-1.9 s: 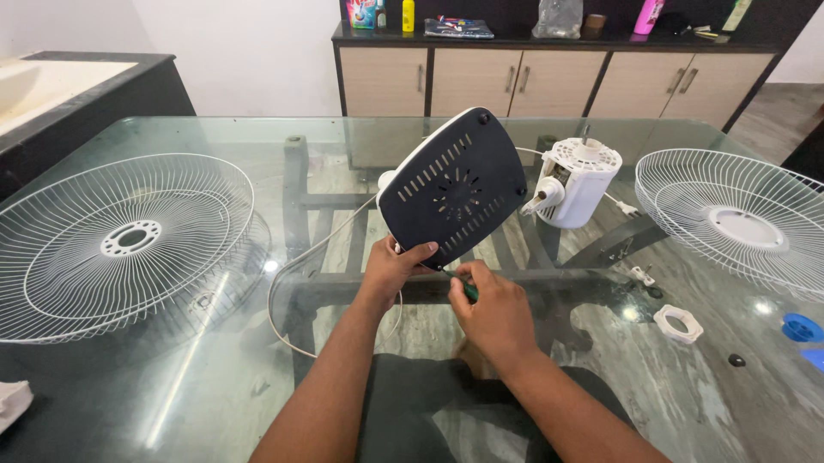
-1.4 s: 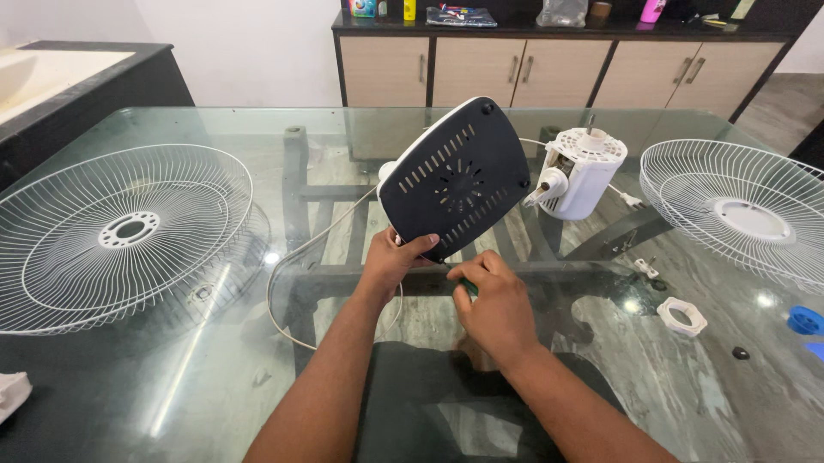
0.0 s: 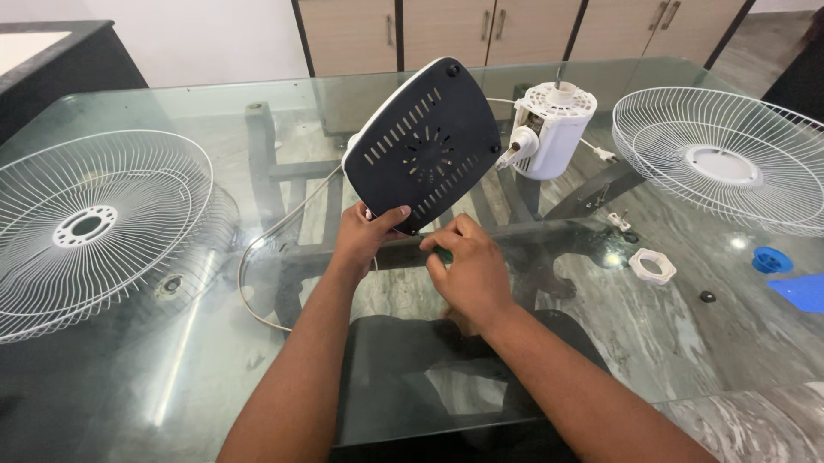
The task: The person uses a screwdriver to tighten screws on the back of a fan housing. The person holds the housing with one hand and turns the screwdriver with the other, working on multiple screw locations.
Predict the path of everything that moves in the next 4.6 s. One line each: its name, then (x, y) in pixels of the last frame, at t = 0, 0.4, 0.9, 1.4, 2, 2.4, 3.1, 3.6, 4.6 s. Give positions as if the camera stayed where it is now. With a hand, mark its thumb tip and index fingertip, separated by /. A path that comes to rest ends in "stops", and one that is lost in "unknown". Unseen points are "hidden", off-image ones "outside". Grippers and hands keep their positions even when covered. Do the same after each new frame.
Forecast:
fan base with black vented plate: (421, 147) (421, 147) (421, 148) (420, 148) (423, 148) (423, 151) (427, 151) (444, 153) (443, 160)
green-handled screwdriver: (438, 250) (439, 247) (436, 244) (436, 246) (438, 248) (444, 250) (470, 229) (452, 206) (459, 209)
left hand: (405, 211)/(398, 203) (404, 211)/(396, 204) (404, 211)/(397, 205) (403, 209)/(396, 203) (404, 211)/(398, 204) (404, 211)/(397, 206) (408, 212)/(401, 205) (423, 216)/(416, 212) (419, 217)/(413, 211)
right hand: (429, 257)/(426, 245) (427, 244)/(433, 243) (421, 245)/(436, 241) (425, 253)/(425, 244) (422, 251)/(425, 243) (424, 242)/(429, 238) (445, 216)/(441, 214) (417, 246)/(431, 233) (424, 244)/(437, 237)

